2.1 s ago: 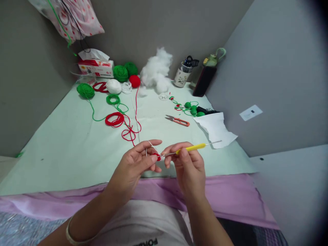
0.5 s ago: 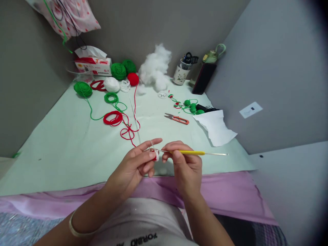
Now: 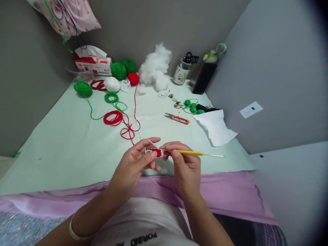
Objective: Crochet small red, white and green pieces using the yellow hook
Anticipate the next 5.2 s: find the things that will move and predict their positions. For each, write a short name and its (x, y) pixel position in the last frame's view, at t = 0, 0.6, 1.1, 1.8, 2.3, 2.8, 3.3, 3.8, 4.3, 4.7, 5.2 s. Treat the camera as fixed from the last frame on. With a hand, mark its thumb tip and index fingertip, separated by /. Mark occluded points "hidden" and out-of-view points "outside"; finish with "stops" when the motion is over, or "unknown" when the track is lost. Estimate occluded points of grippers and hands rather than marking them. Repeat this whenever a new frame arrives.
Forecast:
yellow crochet hook: (189, 152) (197, 156) (192, 155) (190, 154) (193, 169) (196, 155) (187, 152) (192, 153) (195, 152) (195, 161) (199, 154)
left hand: (162, 151)/(160, 140) (161, 152)/(160, 142) (162, 153)/(163, 144) (163, 152)/(162, 140) (160, 153)/(159, 140) (160, 151)/(161, 140) (165, 153)/(163, 141) (164, 151)/(162, 142) (164, 152)/(162, 144) (167, 157)/(157, 133) (166, 154)/(160, 151)
right hand: (171, 150)/(164, 149) (178, 153)/(168, 152) (178, 152)/(168, 153) (172, 150)/(166, 150) (174, 162)/(165, 156) (175, 152)/(167, 152) (170, 149)/(163, 150) (174, 148)/(168, 148) (180, 149)/(172, 149) (176, 155)/(169, 152) (185, 149)/(176, 148)

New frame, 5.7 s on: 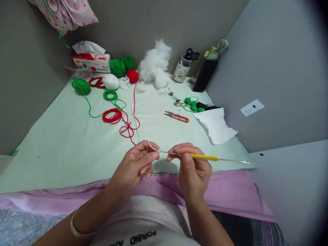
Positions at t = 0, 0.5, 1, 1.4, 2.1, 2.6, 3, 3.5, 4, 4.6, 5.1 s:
yellow crochet hook: (200, 156) (201, 158) (192, 165) (192, 152) (188, 182) (188, 158) (195, 153) (193, 147) (194, 166) (188, 153) (191, 148)
white yarn strand: (151, 145) (150, 146) (147, 144) (145, 140) (143, 138) (149, 138) (150, 139) (149, 141) (144, 139) (148, 140) (151, 140)
left hand: (164, 151)/(158, 150) (164, 152)/(157, 152) (168, 158)/(157, 131) (161, 152)/(156, 133) (164, 158)/(154, 133) (164, 150)/(160, 135) (160, 147)/(159, 137) (159, 151)/(159, 140) (160, 153)/(157, 140) (159, 150)/(159, 136) (160, 149)/(161, 137)
right hand: (184, 153)/(176, 152) (184, 153)/(176, 152) (170, 160)/(163, 158) (177, 148)/(171, 149) (164, 163)/(157, 158) (168, 150)/(161, 147) (174, 149)/(167, 149) (179, 147)/(169, 149) (172, 158)/(164, 156) (172, 149)/(163, 149) (175, 147)/(168, 147)

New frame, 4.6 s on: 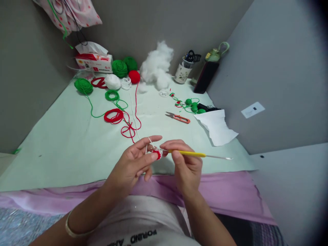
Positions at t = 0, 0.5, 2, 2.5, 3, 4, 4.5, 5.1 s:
yellow crochet hook: (191, 154) (194, 149) (199, 150) (193, 147) (174, 184) (189, 153) (198, 158) (175, 190)
left hand: (162, 151)/(162, 137) (163, 149)/(164, 138) (162, 150)/(163, 142) (162, 151)/(162, 143) (162, 150)/(162, 139) (164, 151)/(162, 141) (161, 150)/(159, 141) (161, 151)/(155, 137)
right hand: (174, 150)/(166, 150) (177, 148)/(170, 148) (181, 149)/(172, 148) (181, 147)/(171, 149) (164, 162)/(156, 155) (172, 149)/(166, 148) (179, 155)/(169, 153) (160, 165)/(151, 161)

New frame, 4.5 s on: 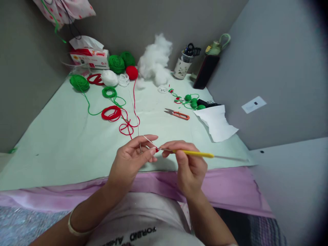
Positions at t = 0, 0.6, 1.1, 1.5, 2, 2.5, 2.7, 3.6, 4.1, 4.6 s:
yellow crochet hook: (196, 154) (173, 187) (195, 148) (192, 152) (188, 151) (199, 145) (228, 146) (209, 144) (207, 143) (185, 140)
red and white crochet piece: (156, 150) (153, 150) (153, 151) (158, 154) (159, 150) (173, 153) (216, 169) (200, 164) (197, 163) (170, 148)
white yarn strand: (148, 139) (144, 137) (146, 138) (149, 137) (149, 139) (156, 143) (152, 150) (152, 137) (154, 140) (154, 140)
green yarn strand: (120, 100) (120, 100) (120, 100) (120, 100) (120, 100) (120, 100) (120, 100) (117, 91) (115, 52) (165, 134)
left hand: (159, 147)/(157, 137) (159, 148)/(153, 134) (158, 147)/(157, 136) (161, 150)/(160, 134) (163, 149)/(161, 136) (162, 167)/(167, 145) (123, 133)/(123, 141) (119, 87)/(119, 85) (127, 50)/(120, 51) (163, 131)/(162, 137)
right hand: (177, 151)/(167, 150) (158, 162)/(148, 158) (177, 147)/(169, 148) (176, 147)/(168, 148) (169, 147)/(162, 147) (178, 146)/(174, 149) (218, 149)/(208, 158) (201, 149)/(195, 155) (196, 147)/(188, 152) (170, 139)/(166, 132)

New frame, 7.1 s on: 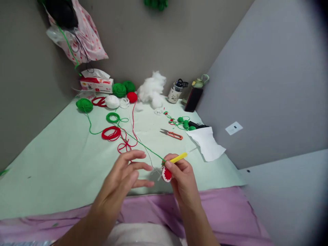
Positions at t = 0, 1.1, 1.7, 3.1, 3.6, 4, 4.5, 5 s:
yellow crochet hook: (178, 158) (175, 164) (178, 199) (187, 172) (188, 165) (190, 170) (195, 172) (194, 173)
red and white crochet piece: (167, 174) (161, 183) (158, 177) (160, 177) (157, 175) (156, 178) stops
green yarn strand: (146, 147) (154, 160) (151, 159) (154, 160) (153, 161) stops
right hand: (165, 161)/(165, 163) (161, 169)/(159, 167) (164, 177)/(161, 167) (171, 167)/(166, 167) (179, 161)/(171, 166) (173, 165)/(167, 165) (179, 168)/(171, 170) (177, 168)/(169, 171)

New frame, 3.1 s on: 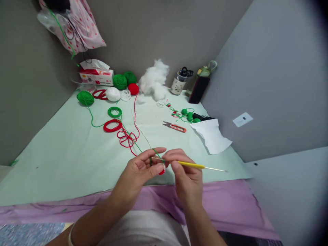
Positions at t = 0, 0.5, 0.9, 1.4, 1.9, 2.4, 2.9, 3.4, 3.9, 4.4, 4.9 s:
yellow crochet hook: (190, 164) (192, 157) (194, 162) (199, 164) (198, 165) (190, 165) (192, 178) (191, 160) (199, 166) (198, 190) (190, 184)
red and white crochet piece: (162, 169) (159, 167) (158, 170) (154, 168) (156, 170) (157, 167) (153, 171) (160, 168) stops
left hand: (165, 162)/(163, 148) (163, 161)/(163, 150) (164, 161)/(163, 150) (162, 159)/(158, 156) (161, 161)/(160, 152) (162, 161)/(158, 144) (162, 160)/(162, 148) (164, 165)/(164, 150) (163, 164)/(164, 153) (160, 162)/(161, 154) (161, 160)/(161, 148)
right hand: (174, 159)/(168, 160) (182, 153)/(173, 158) (176, 157)/(169, 158) (182, 160)/(173, 162) (179, 160)/(171, 163) (172, 160)/(165, 162) (170, 168)/(164, 163) (176, 157)/(169, 159) (182, 162)/(173, 165) (173, 176)/(164, 171) (170, 170)/(161, 166)

